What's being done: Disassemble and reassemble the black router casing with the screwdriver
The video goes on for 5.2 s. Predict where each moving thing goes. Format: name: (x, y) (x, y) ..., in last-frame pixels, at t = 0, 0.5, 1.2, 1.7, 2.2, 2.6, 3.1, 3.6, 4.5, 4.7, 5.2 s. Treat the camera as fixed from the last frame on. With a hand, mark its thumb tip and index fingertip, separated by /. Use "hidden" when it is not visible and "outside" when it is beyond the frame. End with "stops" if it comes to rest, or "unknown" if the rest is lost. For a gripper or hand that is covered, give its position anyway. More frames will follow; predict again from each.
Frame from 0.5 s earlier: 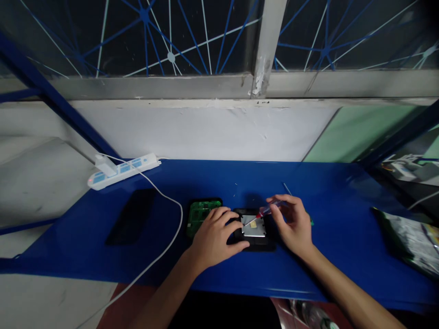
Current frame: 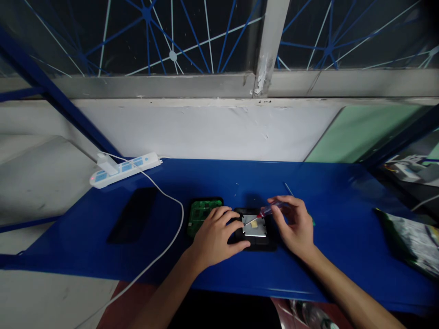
red and clear handled screwdriver: (262, 214) (262, 214) (252, 209) (245, 208) (251, 212) stops
left hand: (247, 242)/(244, 228) (247, 242)/(244, 228) (248, 242)/(243, 229) (253, 256)/(246, 211) (252, 258)/(244, 212) (251, 261)/(245, 215) stops
right hand: (273, 210)/(277, 200) (273, 211)/(278, 200) (260, 209)/(256, 197) (254, 208)/(243, 195) (254, 216)/(247, 199) (250, 216)/(250, 201) (257, 215)/(250, 194) (255, 219)/(248, 199) (255, 216)/(252, 192) (247, 219)/(246, 201) (249, 217)/(246, 201)

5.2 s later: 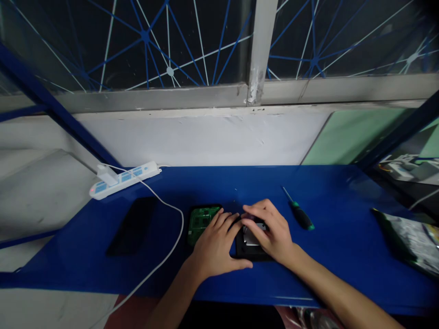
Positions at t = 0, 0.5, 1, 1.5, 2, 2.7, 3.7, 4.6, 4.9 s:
red and clear handled screwdriver: (247, 218) (248, 217) (247, 216) (247, 217) (246, 218) hidden hidden (279, 196) (279, 196)
black router cover with metal plate and label: (254, 239) (253, 239) (253, 239) (252, 239) (253, 239) (252, 239) (255, 238) (261, 237) (287, 243)
left hand: (252, 269)/(246, 222) (254, 269)/(247, 222) (253, 269)/(246, 221) (253, 269)/(247, 221) (252, 269)/(246, 221) (252, 268)/(245, 222) (255, 270)/(246, 222) (258, 270)/(251, 223) (286, 276)/(272, 224)
right hand: (248, 223)/(244, 207) (254, 221)/(248, 200) (254, 219)/(244, 205) (253, 222)/(244, 205) (247, 223)/(242, 211) (244, 219)/(243, 209) (271, 185)/(272, 182) (301, 181)/(299, 184) (301, 182)/(298, 185)

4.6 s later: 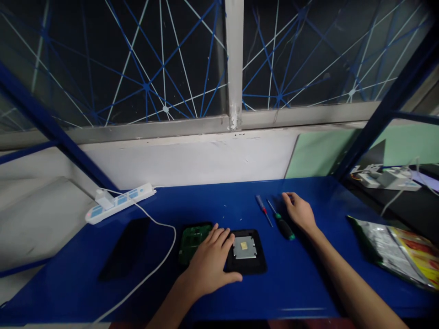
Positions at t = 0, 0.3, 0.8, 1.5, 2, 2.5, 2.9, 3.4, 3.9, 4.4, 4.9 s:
black router cover with metal plate and label: (246, 250) (269, 254) (273, 251) stops
green circuit board: (195, 243) (195, 243) (196, 243) (216, 247) (225, 249) (228, 249) (230, 250) (227, 250) (226, 248) (227, 239) (223, 238)
black router casing tray: (195, 245) (195, 245) (196, 244) (216, 249) (224, 253) (225, 251) (226, 252) (222, 258) stops
left hand: (245, 284)/(239, 237) (270, 287)/(257, 237) (222, 266)/(218, 237) (217, 284)/(222, 258) (216, 273)/(219, 244) (217, 280)/(220, 222) (219, 283)/(220, 223) (216, 282)/(219, 226) (217, 282)/(217, 221) (212, 262)/(211, 215) (211, 262)/(210, 216)
right hand: (283, 195)/(284, 197) (283, 195)/(283, 198) (283, 195)/(283, 199) (283, 196)/(282, 199) (272, 231)/(270, 221) (245, 283)/(238, 242) (246, 279)/(239, 250) (245, 263)/(232, 239) (245, 256)/(230, 226) (243, 250)/(232, 221) (236, 254)/(225, 221)

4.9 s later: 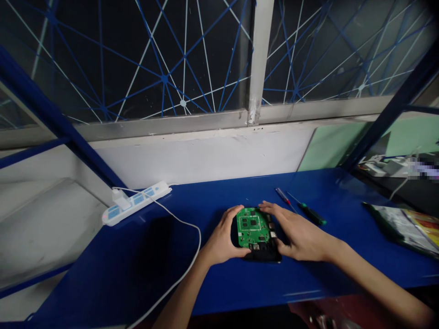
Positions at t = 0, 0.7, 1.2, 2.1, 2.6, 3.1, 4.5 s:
left hand: (247, 252)/(242, 208) (247, 254)/(243, 209) (254, 253)/(251, 205) (251, 245)/(227, 202) (244, 249)/(240, 205) (246, 251)/(239, 209) (259, 251)/(259, 205)
right hand: (275, 242)/(259, 212) (268, 248)/(260, 208) (262, 258)/(261, 207) (261, 249)/(265, 198) (267, 250)/(264, 201) (268, 251)/(270, 203) (265, 258)/(274, 203)

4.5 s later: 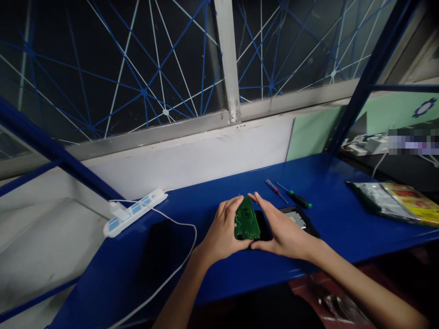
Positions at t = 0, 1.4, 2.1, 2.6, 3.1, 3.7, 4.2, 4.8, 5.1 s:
green circuit board: (246, 221) (239, 226) (245, 226) (245, 225) (249, 228) (249, 234) stops
left hand: (249, 240)/(243, 197) (240, 247)/(228, 203) (242, 247)/(232, 206) (243, 247)/(231, 205) (245, 254)/(232, 210) (248, 260)/(238, 214) (250, 262)/(243, 222) stops
right hand: (253, 244)/(255, 193) (255, 243)/(251, 195) (266, 232)/(251, 199) (268, 231)/(252, 196) (271, 234)/(254, 201) (268, 236)/(254, 209) (266, 237)/(254, 211) (311, 245)/(286, 201) (311, 241)/(288, 200)

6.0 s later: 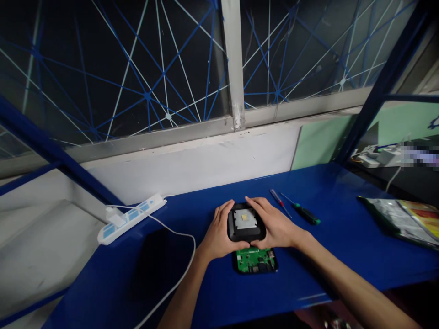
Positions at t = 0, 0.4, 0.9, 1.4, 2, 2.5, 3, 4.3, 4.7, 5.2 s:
left hand: (246, 246)/(234, 202) (246, 251)/(234, 205) (245, 251)/(234, 207) (243, 248)/(231, 207) (250, 249)/(248, 205) (253, 249)/(237, 198) (248, 248)/(227, 198) (245, 248)/(236, 205) (244, 251)/(234, 208) (246, 253)/(236, 212)
right hand: (253, 244)/(245, 198) (253, 247)/(247, 200) (254, 247)/(249, 203) (258, 246)/(251, 201) (258, 245)/(253, 202) (256, 255)/(259, 195) (255, 248)/(258, 196) (259, 244)/(254, 198) (257, 246)/(254, 198) (257, 249)/(254, 198)

